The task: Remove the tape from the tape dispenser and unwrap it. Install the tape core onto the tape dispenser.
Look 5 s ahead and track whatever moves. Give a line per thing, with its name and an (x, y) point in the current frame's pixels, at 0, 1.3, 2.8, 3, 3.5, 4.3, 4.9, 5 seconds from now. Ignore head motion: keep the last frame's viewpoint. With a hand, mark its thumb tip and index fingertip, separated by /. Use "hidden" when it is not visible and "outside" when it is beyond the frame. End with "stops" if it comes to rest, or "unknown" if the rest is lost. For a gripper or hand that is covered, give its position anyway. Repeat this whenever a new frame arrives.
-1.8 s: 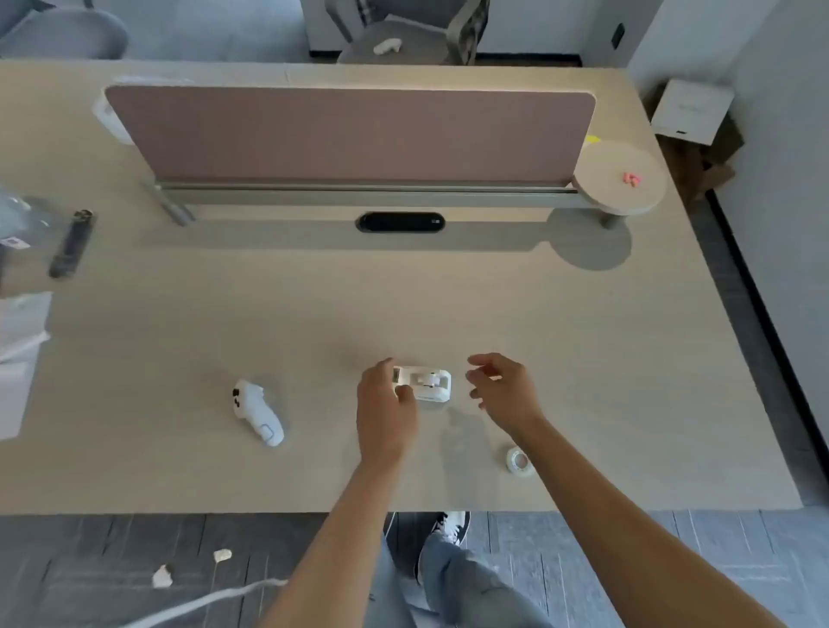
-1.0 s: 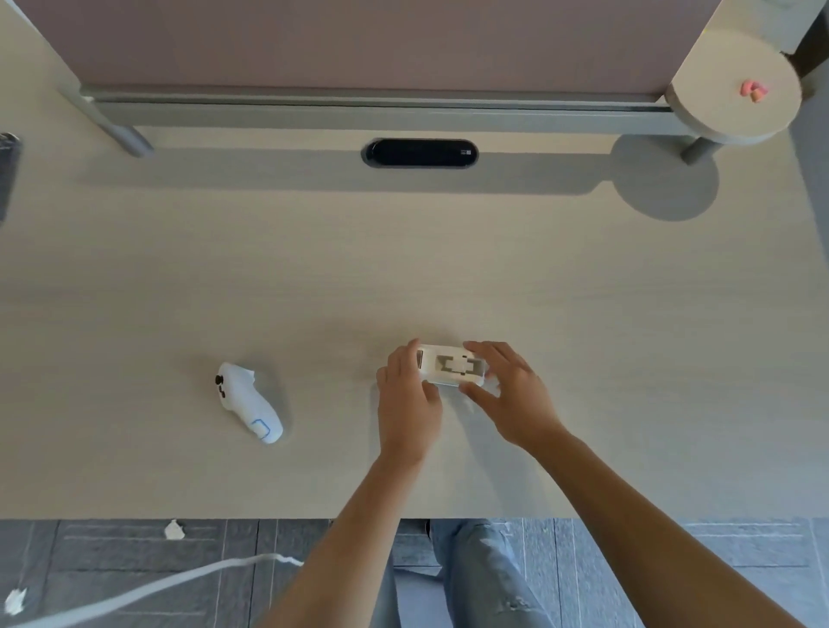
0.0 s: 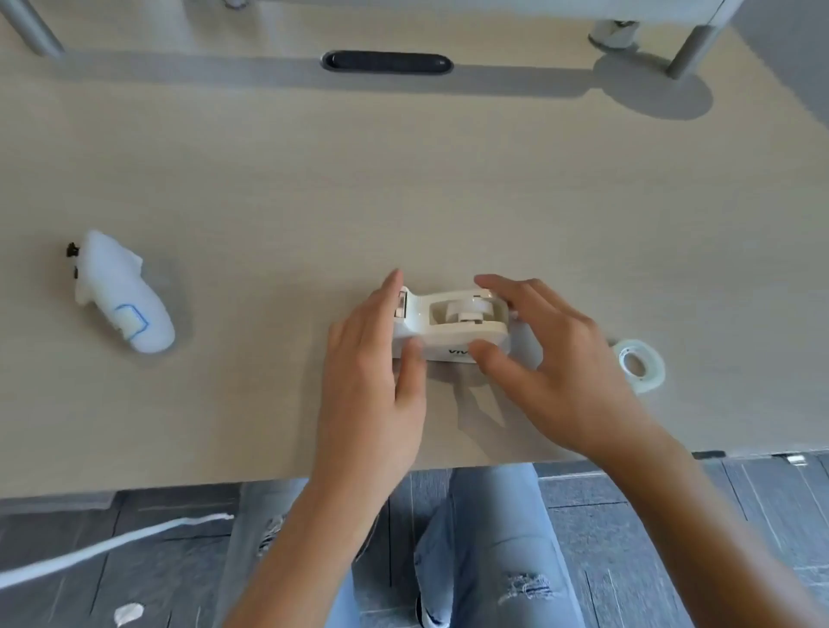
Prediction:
white VIVID tape dispenser: (449, 326) (457, 346) (441, 343) stops
small white dispenser spindle: (469, 312) (492, 256) (598, 331) (590, 331) (708, 345) (751, 336) (677, 309) (678, 307)
thin white tape ring: (469, 308) (489, 275) (651, 423) (642, 426) (703, 481) outside outside outside
left hand: (407, 342)/(394, 275) (427, 367)/(403, 299) (628, 405)/(638, 404) (618, 404)/(623, 397) (650, 420)/(655, 400) (728, 353)/(732, 356) (671, 400)/(610, 337) (685, 407)/(622, 355)
right hand: (480, 343)/(480, 281) (508, 300)/(499, 298) (662, 436)/(676, 402) (661, 429)/(673, 411) (785, 434)/(795, 411) outside (761, 374)/(758, 357) (762, 374)/(756, 357)

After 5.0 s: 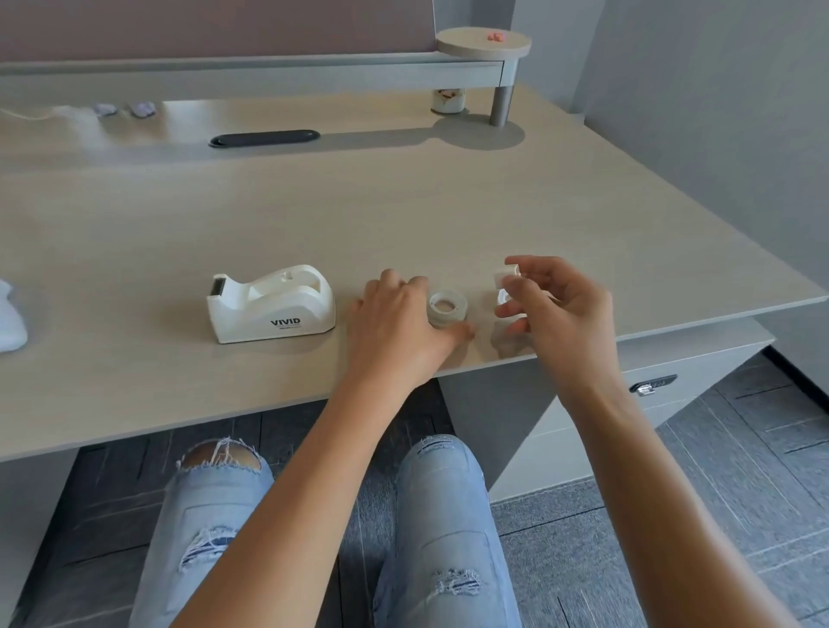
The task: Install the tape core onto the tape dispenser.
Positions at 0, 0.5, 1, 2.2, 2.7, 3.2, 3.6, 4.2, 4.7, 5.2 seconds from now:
clear tape roll: (446, 307) (434, 273) (422, 255) (419, 267) (416, 282) (418, 290) (421, 288) (411, 292) (340, 297) (336, 240)
small white dispenser spindle: (506, 274) (524, 263) (508, 253) (439, 271) (434, 283) (433, 288) (434, 287) (422, 293) (368, 295) (371, 239)
left hand: (477, 325)/(432, 300) (456, 303)/(436, 250) (413, 261)/(423, 248) (417, 283)/(431, 265) (412, 294)/(432, 279) (413, 303)/(434, 289) (426, 291)/(432, 285) (407, 300)/(411, 289) (358, 286)/(356, 295) (300, 266)/(303, 241)
right hand: (511, 279)/(506, 268) (528, 269)/(524, 250) (519, 264)/(517, 236) (447, 279)/(449, 262) (449, 291)/(439, 267) (442, 298)/(441, 273) (462, 284)/(467, 260) (444, 287)/(442, 273) (391, 327)/(386, 278) (378, 255)/(370, 267)

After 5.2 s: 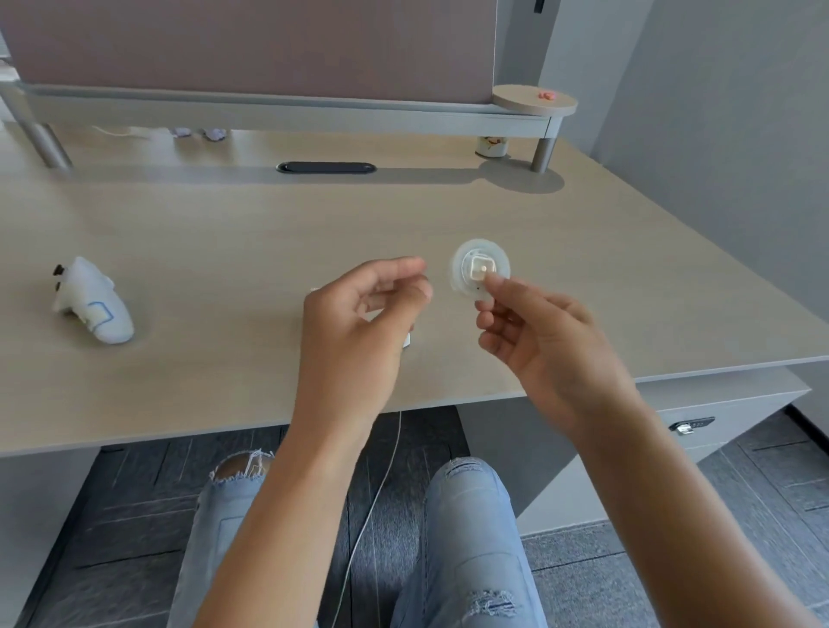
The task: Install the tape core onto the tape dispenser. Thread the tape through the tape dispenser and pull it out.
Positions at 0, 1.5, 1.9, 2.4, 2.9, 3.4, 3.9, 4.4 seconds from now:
clear tape roll: (481, 268) (419, 297) (403, 297) (395, 284) (389, 272) (377, 290) stops
small white dispenser spindle: (482, 268) (422, 296) (405, 297) (396, 285) (388, 273) (376, 297) stops
left hand: (422, 286)/(428, 266) (401, 290)/(405, 295) (385, 286)/(394, 288) (370, 285)/(372, 266) (307, 309)/(300, 279) (348, 330)/(333, 286) (348, 329)/(332, 284) (353, 316)/(332, 282)
right hand: (486, 283)/(478, 292) (433, 287)/(414, 296) (417, 292)/(405, 297) (401, 293)/(401, 276) (386, 277)/(394, 265) (380, 298)/(376, 278) (380, 296)/(375, 286) (394, 290)/(390, 284)

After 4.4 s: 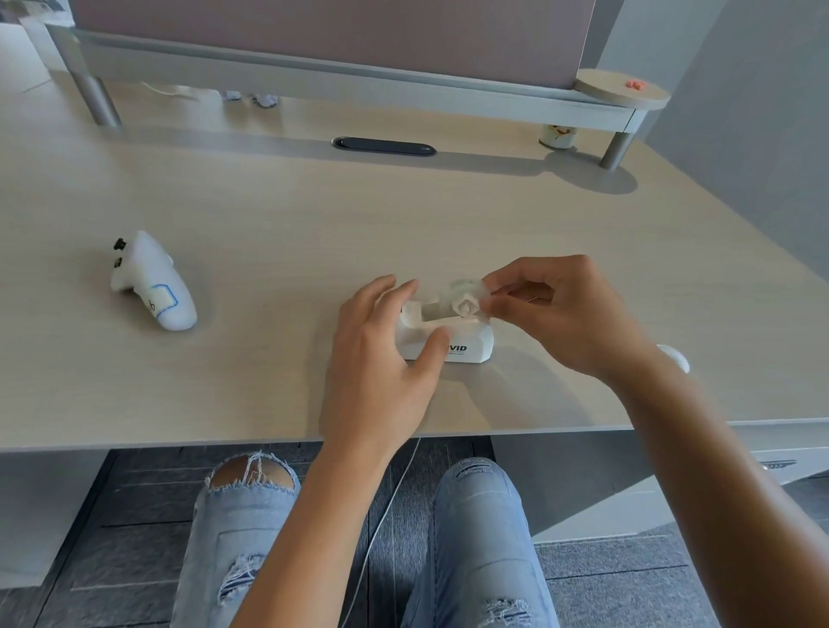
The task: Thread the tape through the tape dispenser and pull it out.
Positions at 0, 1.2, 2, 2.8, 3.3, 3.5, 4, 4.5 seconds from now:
clear tape roll: (466, 299) (463, 302) (450, 305) (452, 303) (449, 305) (448, 306) (455, 303) (460, 300)
left hand: (443, 328)/(417, 285) (433, 307)/(441, 292) (428, 322)/(405, 276) (426, 322)/(403, 276) (427, 322)/(404, 276) (427, 322)/(404, 276) (428, 302)/(429, 287) (439, 289)/(455, 284)
right hand: (487, 301)/(484, 294) (475, 303)/(473, 297) (466, 302)/(462, 296) (469, 298)/(459, 293) (465, 301)/(458, 296) (459, 302)/(452, 296) (459, 305)/(473, 295) (457, 303)/(473, 298)

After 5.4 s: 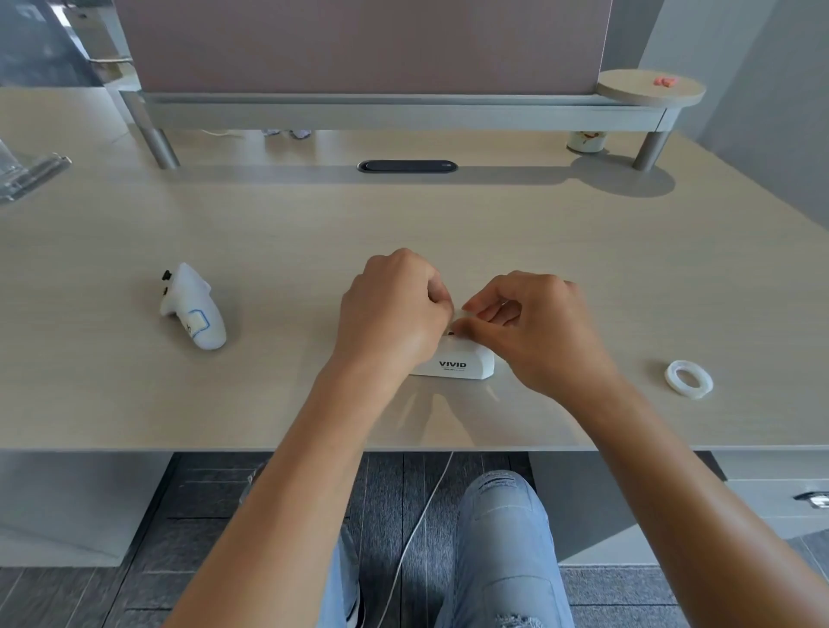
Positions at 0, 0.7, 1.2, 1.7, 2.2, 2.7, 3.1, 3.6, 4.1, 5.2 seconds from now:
left hand: (439, 301)/(448, 305) (435, 296)/(455, 296) (441, 308)/(448, 309) (444, 302)/(445, 312) (418, 299)/(424, 301) (434, 324)/(441, 324) (432, 323)/(436, 321) (430, 323)/(435, 319) (431, 323)/(433, 320) (462, 321)/(450, 313)
right hand: (455, 323)/(469, 314) (459, 323)/(469, 314) (459, 322)/(471, 316) (457, 324)/(468, 317) (457, 323)/(470, 317) (462, 320)/(451, 312) (470, 317)/(460, 304) (466, 321)/(464, 313) (468, 320)/(457, 311) (476, 302)/(471, 307)

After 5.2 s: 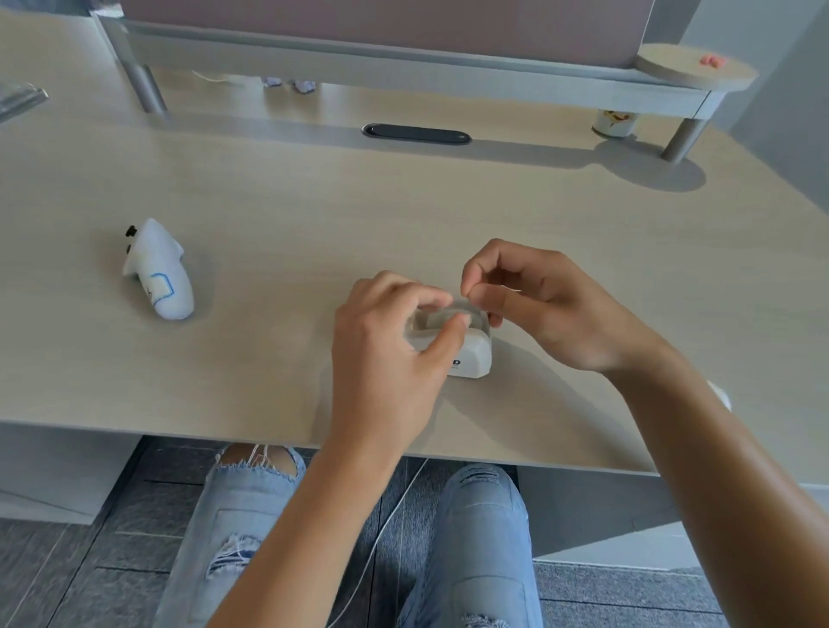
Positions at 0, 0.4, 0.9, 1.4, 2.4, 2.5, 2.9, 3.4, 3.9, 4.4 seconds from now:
white VIVID tape dispenser: (453, 347) (465, 349) (468, 345) (469, 347) (448, 346) (445, 346) (437, 346) (428, 342) stops
clear tape roll: (461, 315) (466, 315) (469, 309) (473, 318) (454, 314) (452, 314) (438, 314) stops
left hand: (457, 314)/(445, 304) (469, 308)/(461, 308) (473, 296)/(469, 302) (454, 295)/(456, 304) (434, 286)/(438, 297) (433, 286)/(437, 297) (411, 288)/(415, 301) (375, 284)/(382, 298) (349, 299)/(356, 309) (342, 306)/(348, 313)
right hand: (476, 293)/(469, 299) (486, 288)/(478, 293) (484, 284)/(475, 289) (500, 295)/(482, 285) (468, 316)/(468, 312) (465, 314)/(465, 311) (450, 309)/(449, 307) (428, 305)/(434, 297) (451, 308)/(441, 288) (448, 308)/(438, 290)

